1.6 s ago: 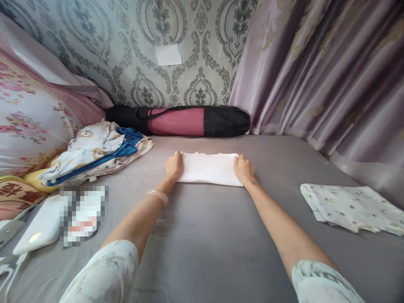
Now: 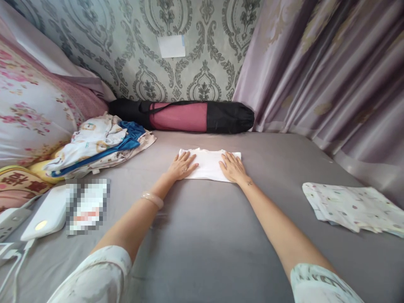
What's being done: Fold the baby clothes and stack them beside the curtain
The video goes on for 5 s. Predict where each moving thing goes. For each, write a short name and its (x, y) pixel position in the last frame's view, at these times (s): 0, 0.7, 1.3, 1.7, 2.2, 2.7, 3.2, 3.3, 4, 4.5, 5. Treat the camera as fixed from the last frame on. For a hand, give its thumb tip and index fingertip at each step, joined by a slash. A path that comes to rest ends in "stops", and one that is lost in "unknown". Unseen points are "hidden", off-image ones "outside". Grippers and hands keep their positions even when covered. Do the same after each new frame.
left hand: (197, 165)/(196, 155) (194, 161)/(190, 153) (205, 163)/(201, 155) (200, 165)/(200, 159) (177, 177)/(171, 177) (177, 175)/(173, 177) (170, 164)/(176, 157) (169, 165)/(173, 157) (187, 167)/(188, 163) (191, 159)/(190, 160) (206, 161)/(202, 154)
right hand: (221, 163)/(222, 155) (227, 160)/(233, 154) (217, 161)/(219, 154) (208, 162)/(208, 155) (194, 161)/(199, 154) (195, 161)/(199, 155) (180, 160)/(182, 152) (177, 161)/(180, 152) (194, 160)/(198, 153) (213, 157)/(216, 150) (216, 162)/(219, 154)

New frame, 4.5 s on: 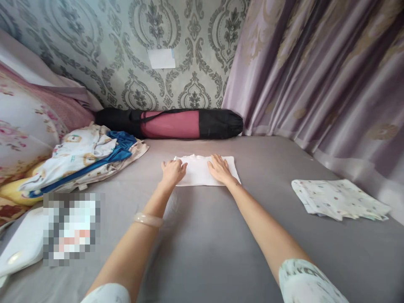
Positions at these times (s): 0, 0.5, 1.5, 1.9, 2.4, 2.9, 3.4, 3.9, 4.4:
plain white baby garment: (204, 171) (205, 170) (205, 172) (205, 170) (211, 156) (210, 201) (209, 201) (209, 194) (209, 194)
left hand: (187, 166)/(185, 167) (201, 167)/(197, 160) (181, 159)/(181, 158) (181, 158)/(180, 158) (173, 152)/(176, 146) (166, 218)/(180, 211) (190, 201)/(196, 192) (209, 193)/(207, 182) (206, 189)/(204, 179)
right hand: (209, 162)/(210, 155) (212, 167)/(213, 159) (227, 159)/(226, 159) (230, 160)/(228, 158) (251, 157)/(245, 154) (259, 216)/(244, 214) (229, 201)/(221, 193) (212, 193)/(208, 183) (208, 191)/(205, 180)

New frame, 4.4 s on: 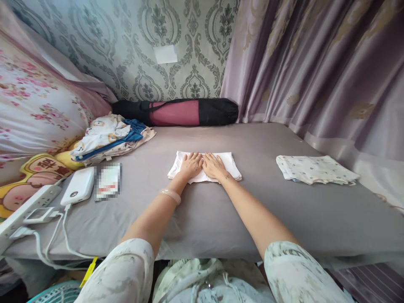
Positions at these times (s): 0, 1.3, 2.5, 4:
left hand: (202, 162)/(201, 156) (185, 162)/(184, 157) (177, 167)/(180, 162) (165, 164)/(170, 157)
right hand: (203, 163)/(202, 156) (221, 161)/(221, 154) (203, 164)/(204, 157) (177, 162)/(182, 155)

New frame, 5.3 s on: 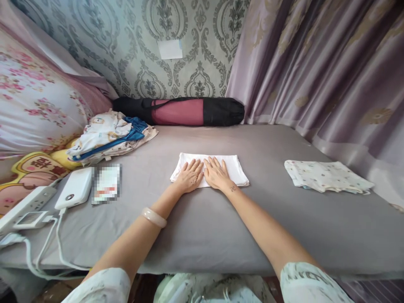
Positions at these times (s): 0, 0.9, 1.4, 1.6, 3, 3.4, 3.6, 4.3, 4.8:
plain white baby garment: (210, 170) (210, 170) (211, 171) (210, 171) (224, 171) (319, 171) (336, 174) (341, 172) (333, 173)
left hand: (202, 174)/(202, 164) (205, 164)/(205, 158) (200, 168)/(199, 160) (193, 169)/(191, 160) (195, 155)/(190, 157) (276, 157)/(265, 156) (298, 162)/(285, 162) (304, 168)/(296, 171) (300, 174)/(290, 172)
right hand: (206, 169)/(204, 160) (209, 164)/(208, 158) (218, 167)/(217, 159) (226, 167)/(226, 159) (246, 170)/(248, 171) (339, 168)/(340, 168) (362, 171)/(363, 168) (379, 167)/(381, 164) (371, 175)/(371, 173)

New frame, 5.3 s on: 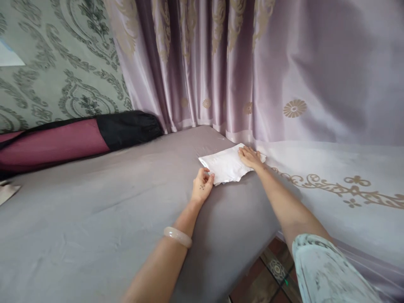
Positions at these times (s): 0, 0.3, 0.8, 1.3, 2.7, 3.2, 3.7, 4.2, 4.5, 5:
plain white baby garment: (229, 165) (227, 165) (227, 168) (226, 171) (209, 189) stops
left hand: (213, 175)/(211, 174) (213, 179)/(215, 179) (209, 176)/(210, 176) (157, 186)/(163, 185) outside outside outside outside outside outside
right hand: (240, 151)/(239, 149) (239, 152)/(239, 150) (218, 161)/(218, 156) (210, 161)/(211, 156) (103, 219)/(112, 203) (102, 222)/(111, 205) (103, 222)/(111, 206) (103, 222)/(110, 206) (103, 222)/(110, 206) (105, 221)/(107, 208)

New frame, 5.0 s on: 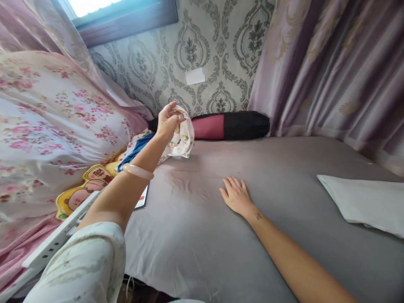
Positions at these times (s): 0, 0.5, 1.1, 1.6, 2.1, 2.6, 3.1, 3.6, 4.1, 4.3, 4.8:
lion-print baby shirt: (180, 138) (235, 146) (247, 160) (271, 194) (262, 193) (260, 196) (235, 175) (238, 162) (234, 166) (233, 159) (241, 152)
left hand: (180, 116)/(177, 102) (245, 128)/(254, 105) (236, 133)/(239, 128) (231, 162)/(227, 162) (234, 161)/(231, 162) (223, 168)/(223, 163) (203, 138)/(201, 137) (198, 125)/(198, 127) (196, 122)/(198, 123) (192, 115)/(193, 116) (205, 120)/(202, 119)
right hand: (223, 189)/(223, 180) (236, 168)/(239, 167) (276, 153)/(276, 153) (302, 170)/(289, 171) (286, 177)/(282, 167) (292, 177)/(284, 166) (302, 144)/(301, 145) (286, 123)/(283, 126) (285, 122)/(285, 124) (298, 112)/(292, 114) (291, 114)/(289, 116)

